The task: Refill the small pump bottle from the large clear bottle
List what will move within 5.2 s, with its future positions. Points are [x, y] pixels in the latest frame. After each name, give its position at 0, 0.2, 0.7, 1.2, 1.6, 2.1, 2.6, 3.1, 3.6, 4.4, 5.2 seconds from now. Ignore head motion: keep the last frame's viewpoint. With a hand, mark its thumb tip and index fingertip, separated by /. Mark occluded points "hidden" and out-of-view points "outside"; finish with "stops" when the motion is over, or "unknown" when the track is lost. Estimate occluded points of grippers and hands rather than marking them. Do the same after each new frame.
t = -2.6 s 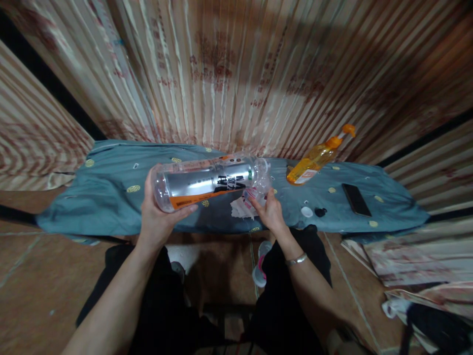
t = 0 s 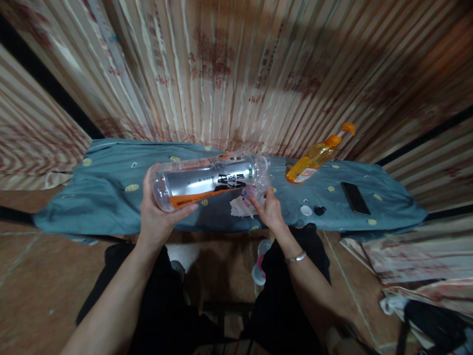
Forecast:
right hand: [250, 195]/[259, 191] [250, 195]/[260, 191] [249, 195]/[260, 189] [249, 196]/[259, 191] [249, 196]/[259, 191] [249, 196]/[259, 191] [249, 196]/[259, 190] [248, 196]/[259, 190] [249, 197]/[259, 191] [249, 196]/[259, 190] [247, 194]/[271, 174]

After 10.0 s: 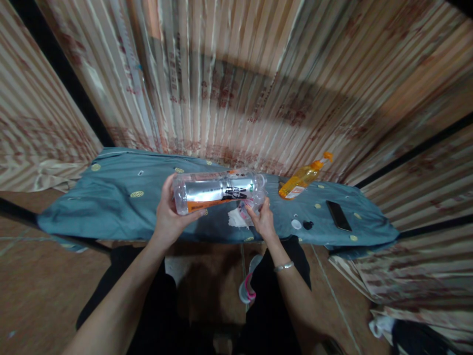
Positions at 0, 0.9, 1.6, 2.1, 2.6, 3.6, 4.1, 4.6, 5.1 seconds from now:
left hand: [208, 210]/[178, 173] [209, 211]/[178, 173] [209, 211]/[176, 173] [207, 209]/[183, 182] stops

